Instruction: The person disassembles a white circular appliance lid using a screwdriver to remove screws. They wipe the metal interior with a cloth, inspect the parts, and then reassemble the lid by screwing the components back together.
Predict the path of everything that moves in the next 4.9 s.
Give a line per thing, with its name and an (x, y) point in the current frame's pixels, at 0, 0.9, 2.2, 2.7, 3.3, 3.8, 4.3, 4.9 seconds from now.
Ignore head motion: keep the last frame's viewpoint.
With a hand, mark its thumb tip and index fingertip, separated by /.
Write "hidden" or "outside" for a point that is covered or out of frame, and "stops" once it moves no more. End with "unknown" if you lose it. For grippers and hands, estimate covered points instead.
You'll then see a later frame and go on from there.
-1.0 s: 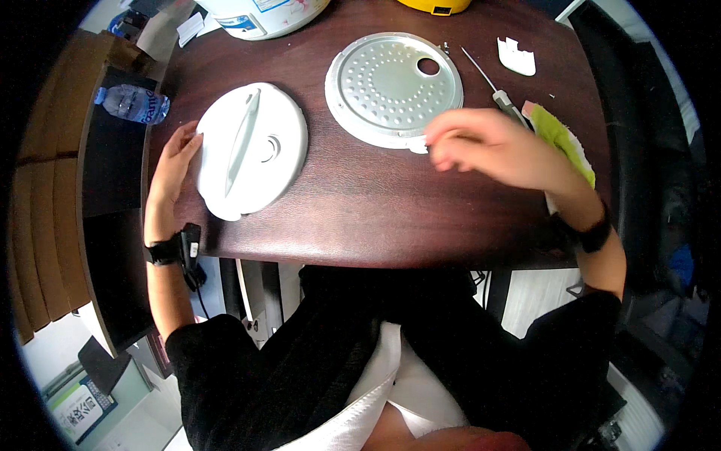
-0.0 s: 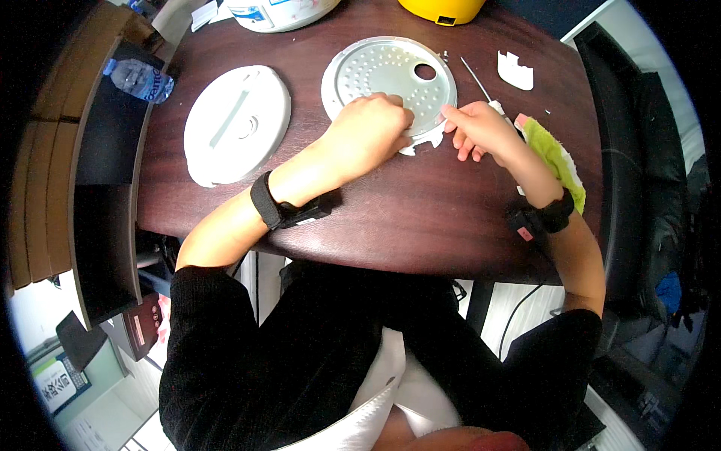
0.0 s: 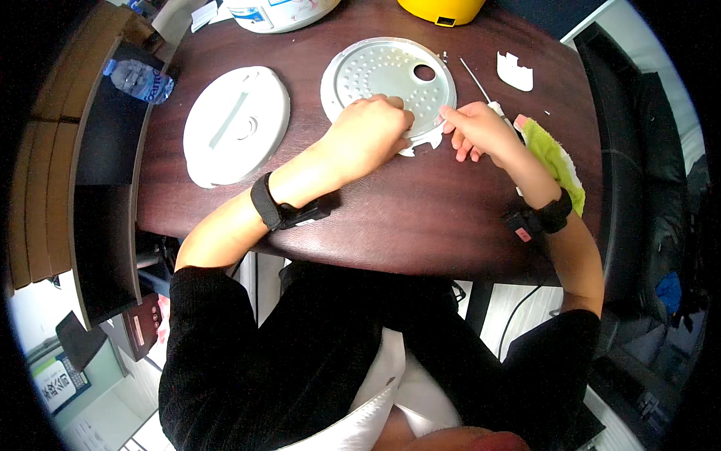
round perforated metal inner lid: (389, 95) (389, 95) (381, 97) (365, 123) (364, 125) (363, 126) (366, 124) (378, 94)
left hand: (401, 139)/(402, 126) (394, 140)/(396, 129) (385, 144)/(402, 73) (363, 177)/(388, 106) (369, 174)/(388, 104) (349, 75)/(342, 58) (341, 70)/(339, 60) (380, 39)/(379, 10)
right hand: (440, 110)/(448, 133) (433, 121)/(445, 143) (424, 129)/(437, 152) (421, 83)/(438, 110) (422, 87)/(433, 109) (410, 96)/(442, 112) (415, 91)/(434, 105) (442, 80)/(453, 89)

